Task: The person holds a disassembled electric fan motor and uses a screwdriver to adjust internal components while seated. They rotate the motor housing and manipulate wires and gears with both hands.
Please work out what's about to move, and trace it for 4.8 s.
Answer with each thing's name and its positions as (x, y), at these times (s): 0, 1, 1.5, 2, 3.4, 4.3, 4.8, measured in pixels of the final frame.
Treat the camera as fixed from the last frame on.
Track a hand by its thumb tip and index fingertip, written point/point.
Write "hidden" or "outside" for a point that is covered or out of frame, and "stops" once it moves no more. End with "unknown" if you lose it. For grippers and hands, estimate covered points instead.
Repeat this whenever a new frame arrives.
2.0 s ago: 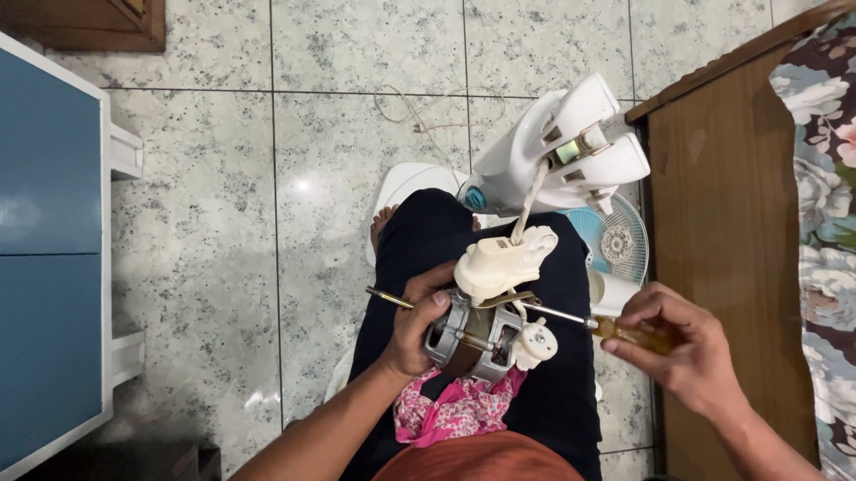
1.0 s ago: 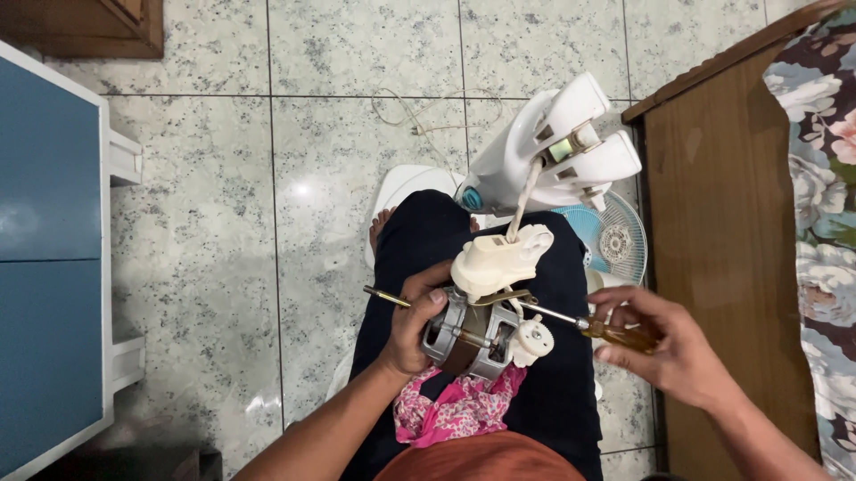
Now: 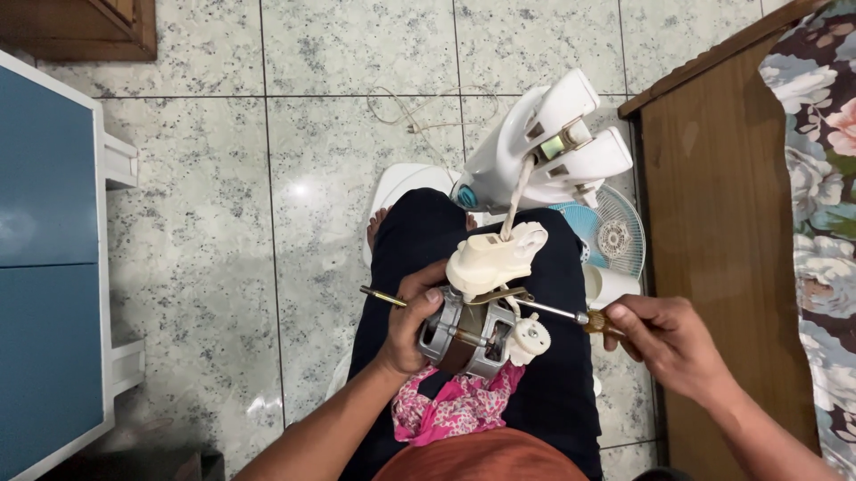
left hand: (432, 294)/(461, 264) (435, 280)/(462, 273) (431, 277)/(449, 280) (432, 273)/(450, 277) (430, 275)/(465, 265) (430, 274)/(468, 269) (430, 273)/(456, 259)
right hand: (608, 318)/(599, 322) (601, 356)/(607, 325) (604, 341)/(614, 323) (606, 329)/(609, 319) (609, 328)/(611, 324) (613, 311)/(604, 313) (613, 319)/(599, 309)

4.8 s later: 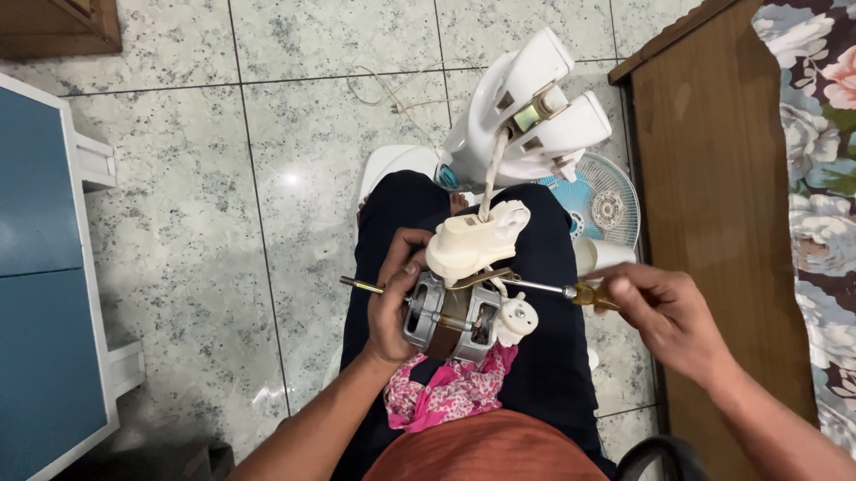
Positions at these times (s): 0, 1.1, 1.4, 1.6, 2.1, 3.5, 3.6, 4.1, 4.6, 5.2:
metal fan motor with white plastic mount: (452, 315) (449, 315) (449, 314) (448, 314) (451, 309) (449, 296) (450, 296) (451, 299) (452, 297) (455, 293)
screwdriver with amber handle: (583, 294) (580, 298) (577, 297) (571, 298) (568, 298) (581, 352) (580, 351) (582, 348) (580, 333) (585, 333)
left hand: (410, 260)/(439, 243) (408, 261)/(440, 250) (424, 282)/(428, 253) (426, 286)/(428, 256) (423, 281)/(430, 256) (404, 248)/(437, 237) (405, 248)/(439, 238) (427, 276)/(426, 246) (423, 270)/(432, 242) (417, 259)/(438, 239)
right hand: (604, 294)/(589, 285) (588, 319)/(588, 288) (587, 309)/(571, 291) (593, 317)/(559, 278) (578, 311)/(543, 283) (581, 370)/(578, 337) (581, 369)/(578, 336) (584, 368)/(581, 335) (594, 342)/(588, 326) (597, 358)/(609, 329)

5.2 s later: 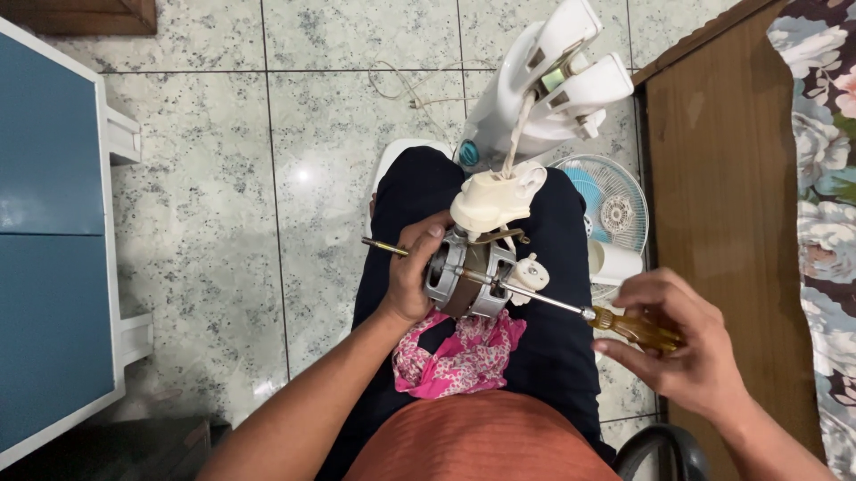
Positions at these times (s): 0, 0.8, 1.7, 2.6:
left hand: (435, 238)/(455, 221) (435, 234)/(460, 222) (440, 233)/(465, 227) (440, 232)/(470, 230)
right hand: (608, 341)/(621, 314) (607, 332)/(621, 297) (640, 304)/(618, 296) (626, 333)/(630, 298)

